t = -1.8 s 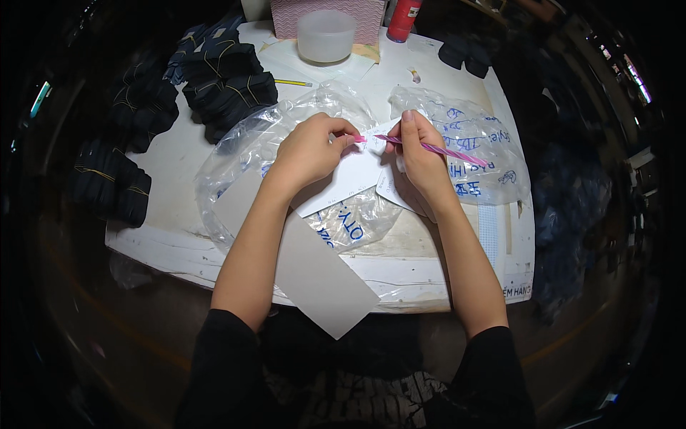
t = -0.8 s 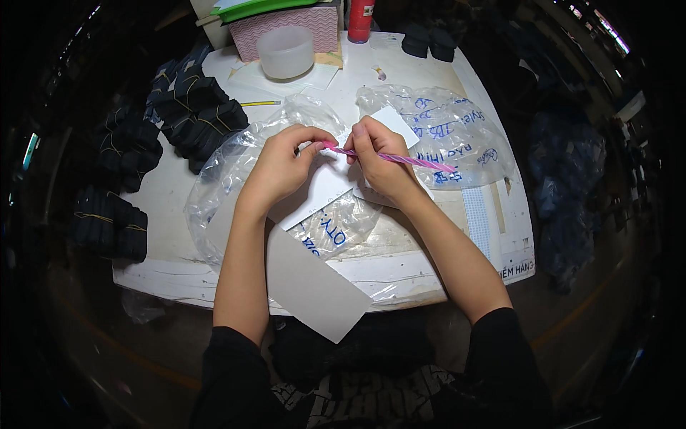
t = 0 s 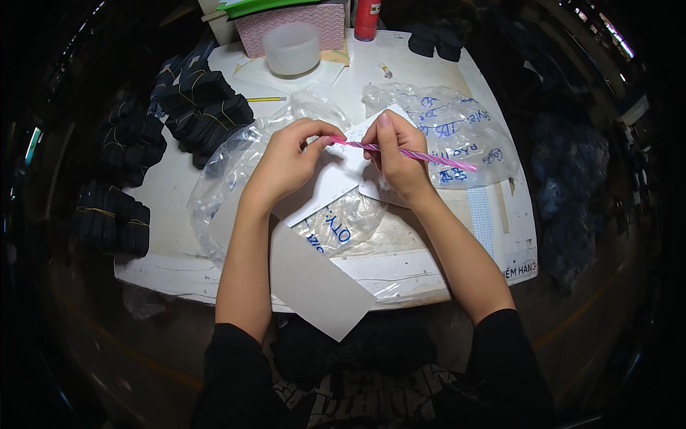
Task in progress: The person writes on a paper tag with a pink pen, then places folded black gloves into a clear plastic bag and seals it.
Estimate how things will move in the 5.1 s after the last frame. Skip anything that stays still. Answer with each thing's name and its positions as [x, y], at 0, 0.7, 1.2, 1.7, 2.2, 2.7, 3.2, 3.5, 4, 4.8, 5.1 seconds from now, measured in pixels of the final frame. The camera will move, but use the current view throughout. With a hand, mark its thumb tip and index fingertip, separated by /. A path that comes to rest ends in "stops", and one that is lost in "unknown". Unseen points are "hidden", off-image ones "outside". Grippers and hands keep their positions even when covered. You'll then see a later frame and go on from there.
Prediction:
pink striped pen: [407, 153] [452, 132] [439, 135] [386, 127] [390, 115] [339, 154] [324, 177] [382, 193] [327, 247] [432, 115] [433, 110]
pink pen cap: [338, 139] [392, 117] [378, 129] hidden hidden hidden hidden hidden hidden hidden hidden
stack of small grey and white tags: hidden [305, 198] [302, 195] [310, 188] [309, 194] [317, 175] [327, 159] [385, 216] [392, 228] [402, 247] [402, 247]
long grey-backed card: [300, 268] [300, 268] [300, 268] [300, 268] [300, 268] [300, 268] [300, 268] [300, 268] [299, 276] [402, 101] [437, 130]
left hand: [328, 141]/[336, 138] [345, 134]/[355, 135] [311, 106]/[329, 121] [319, 111]/[356, 130] [325, 113]/[358, 131] [292, 103]/[318, 112] [287, 105]/[311, 112] [263, 104]/[285, 103] [239, 105]/[260, 99] [263, 110]/[271, 110] [307, 149]/[301, 142]
right hand: [376, 115]/[364, 145] [445, 87]/[405, 111] [422, 93]/[392, 123] [359, 126]/[360, 133] [362, 130]/[353, 129] [331, 178]/[340, 152] [339, 184]/[340, 156] [397, 209]/[391, 198] [338, 271]/[367, 247] [435, 140]/[446, 142] [444, 135]/[456, 133]

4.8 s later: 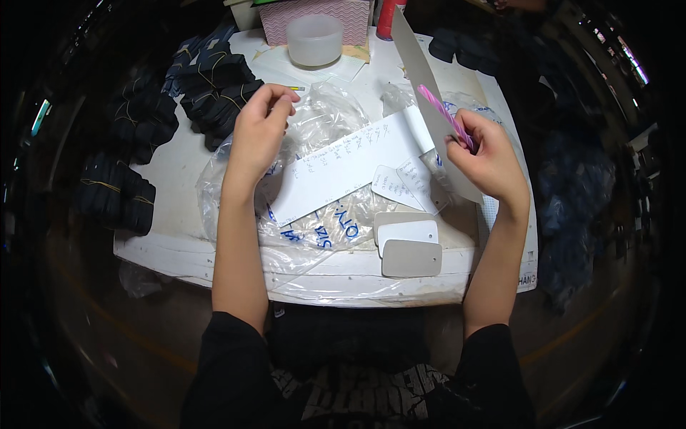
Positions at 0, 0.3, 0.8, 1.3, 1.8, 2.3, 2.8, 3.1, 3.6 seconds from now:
pink striped pen: [450, 119] [450, 115] [423, 134] [443, 116] [427, 113] [478, 106] [402, 115] [368, 132] [380, 183]
long grey-backed card: [429, 102] [456, 134] [447, 118] [421, 90] [421, 90] [421, 90] [421, 90] [421, 90] hidden
long white card with handwriting: [352, 163] [359, 161] [355, 166] [358, 108] [365, 127] [443, 133] stops
clear plastic bag with blue writing: [305, 220] [305, 220] [305, 220] [305, 220] [305, 220] [302, 183] [295, 184] [283, 187] [255, 208]
left hand: [283, 97]/[291, 98] [322, 141]/[317, 134] [330, 151]/[322, 147] [327, 102]/[332, 108] [341, 108]/[353, 110] [337, 142]/[324, 131] [306, 88]/[302, 102] [227, 108]/[216, 82] [153, 238]/[162, 200]
right hand: [451, 144]/[461, 147] [459, 141]/[470, 140] [424, 141]/[435, 138] [438, 98]/[425, 109] [409, 123]/[404, 123] [471, 115]/[471, 111] [394, 126]/[396, 127] [365, 157]/[371, 114] [380, 195]/[356, 106]

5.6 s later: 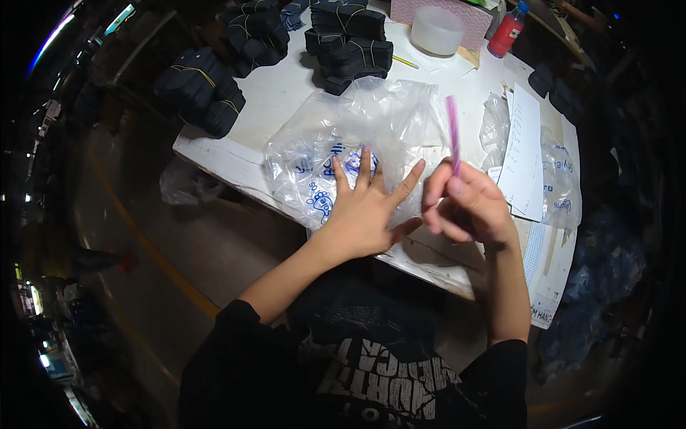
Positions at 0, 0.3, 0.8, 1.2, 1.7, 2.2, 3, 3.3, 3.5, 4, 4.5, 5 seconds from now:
pink striped pen: [454, 145] [416, 148] [433, 161] [477, 183] [427, 194] [429, 194] [428, 195] [436, 189] [429, 202] [425, 203] [426, 204] [432, 207]
pink pen cap: hidden hidden hidden [507, 275] [468, 216] [472, 212] [473, 211] [486, 195] [477, 219] [474, 222] [479, 218] [485, 219]
clear plastic bag with blue writing: [354, 156] [373, 166] stops
left hand: [408, 228]/[405, 167] [391, 232]/[399, 193] [361, 216]/[365, 163] [369, 227]/[387, 185] [363, 237]/[364, 166] [361, 239]/[369, 170] [361, 241]/[368, 168] [362, 235]/[367, 169] [372, 221]/[370, 166] stops
right hand: [466, 166]/[437, 177] [426, 167]/[417, 150] [450, 169]/[437, 154] [471, 183]/[457, 159] [411, 161]/[393, 177] [397, 166]/[389, 187] [396, 168]/[388, 190] [399, 172]/[391, 183] [393, 189]/[393, 190] [391, 198]/[395, 197] [390, 199]/[397, 199] [394, 201]/[400, 201]

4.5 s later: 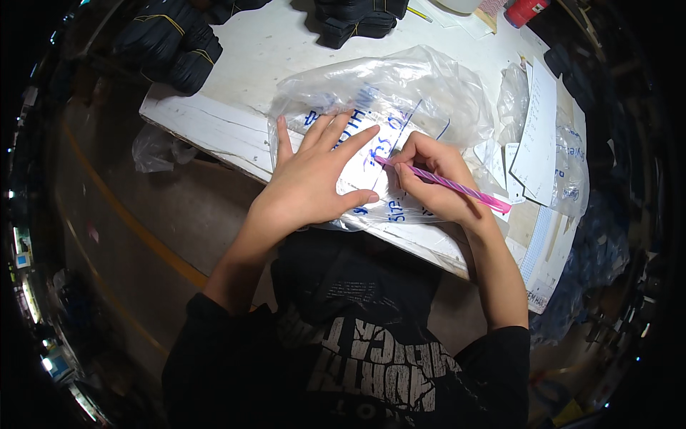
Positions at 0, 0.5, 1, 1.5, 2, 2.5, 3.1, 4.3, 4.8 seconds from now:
pink striped pen: [439, 181] [445, 185] [447, 177] [442, 181] [452, 165] [465, 139] [462, 143] [501, 93] [492, 97]
pink pen cap: [497, 205] [503, 206] [505, 192] [497, 203] [507, 167] [513, 142] [505, 135] [502, 57] [491, 66]
clear plastic bag with blue writing: [381, 134] [381, 134] [379, 134] [379, 134] [381, 134] [382, 138] [385, 152] [386, 135] [357, 122]
left hand: [371, 200]/[373, 129] [369, 200]/[373, 127] [368, 202]/[371, 126] [368, 202]/[369, 125] [366, 201]/[368, 125] [360, 162]/[357, 137] [407, 160]/[404, 152] [284, 84]/[329, 54] [180, 35]/[135, 20]
right hand: [396, 173]/[405, 173] [401, 175]/[408, 175] [400, 171]/[406, 172] [398, 172]/[404, 173] [402, 163]/[406, 166] [445, 118]/[426, 134] [450, 117]/[425, 150] [477, 112]/[487, 88] [471, 109]/[463, 115]

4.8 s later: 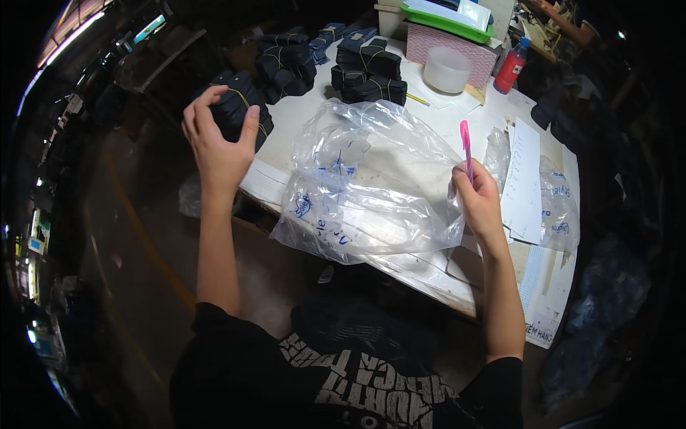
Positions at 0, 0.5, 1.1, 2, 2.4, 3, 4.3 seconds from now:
pink striped pen: [468, 159] [459, 170] [462, 162] [481, 154] [482, 158] [481, 157] [474, 159]
pink pen cap: [465, 134] [455, 143] [460, 138] [485, 132] [489, 133] [489, 134] [480, 133]
clear plastic bag with blue writing: [370, 188] [365, 199] [363, 201] [389, 234] [388, 203] [375, 188] [396, 199]
pair of banded black fabric bundles: [230, 102] [227, 98] [230, 93] [410, 163] [366, 179] [366, 179] hidden
thick banded black fabric bundle: [257, 129] [257, 129] [257, 129] [257, 129] [257, 129] [240, 123] [356, 219]
small banded black fabric bundle: hidden hidden hidden [238, 104] [238, 104] [253, 99] [399, 168]
left hand: [254, 111]/[224, 90] [243, 112]/[218, 85] [242, 105]/[224, 97] [383, 138]/[394, 137] [355, 146]/[349, 118] [267, 119]/[234, 87] [383, 155]/[391, 165]
right hand: [453, 171]/[448, 177] [444, 179]/[440, 182] [449, 175]/[444, 179] [468, 168]/[459, 178] [470, 166]/[460, 178] [466, 168]/[459, 182] [458, 173]/[449, 180]

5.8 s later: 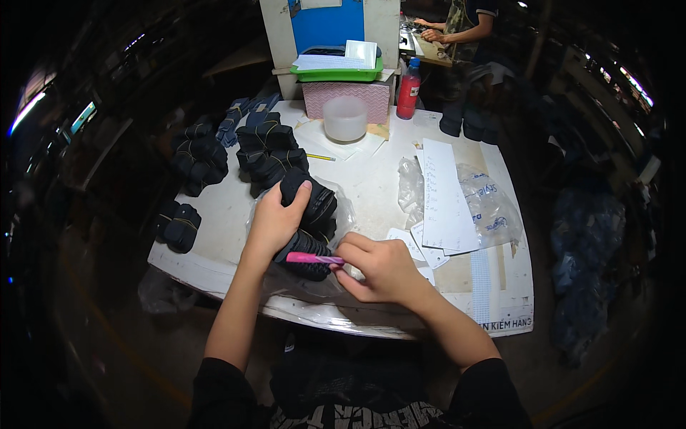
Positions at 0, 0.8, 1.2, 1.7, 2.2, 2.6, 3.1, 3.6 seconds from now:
pink striped pen: [324, 260] [355, 300] [374, 307] [389, 325] [351, 298] [333, 294] [330, 289] [330, 313]
pink pen cap: [300, 257] [343, 320] [369, 331] [386, 360] [335, 320] [313, 309] [309, 305] [313, 336]
clear plastic bag with blue writing: [302, 257] [296, 261] [290, 277] [287, 260] [301, 282] [293, 262] [292, 262] [292, 248]
small banded black fabric bundle: [311, 198] [292, 200] [305, 200] [305, 200] [305, 200] [363, 191] [377, 235] [372, 239]
left hand: [307, 183]/[301, 187] [286, 183]/[275, 190] [255, 236]/[253, 231] [208, 187]/[214, 168] [336, 164]/[335, 141] [356, 210]/[352, 177] [361, 228]/[386, 192] [359, 251]/[371, 218]
right hand: [342, 270]/[346, 254] [343, 281]/[339, 275] [347, 280]/[346, 276] [356, 292]/[357, 283] [335, 290]/[330, 258] [331, 273]/[339, 267] [328, 272]/[341, 269] [327, 294]/[339, 287]

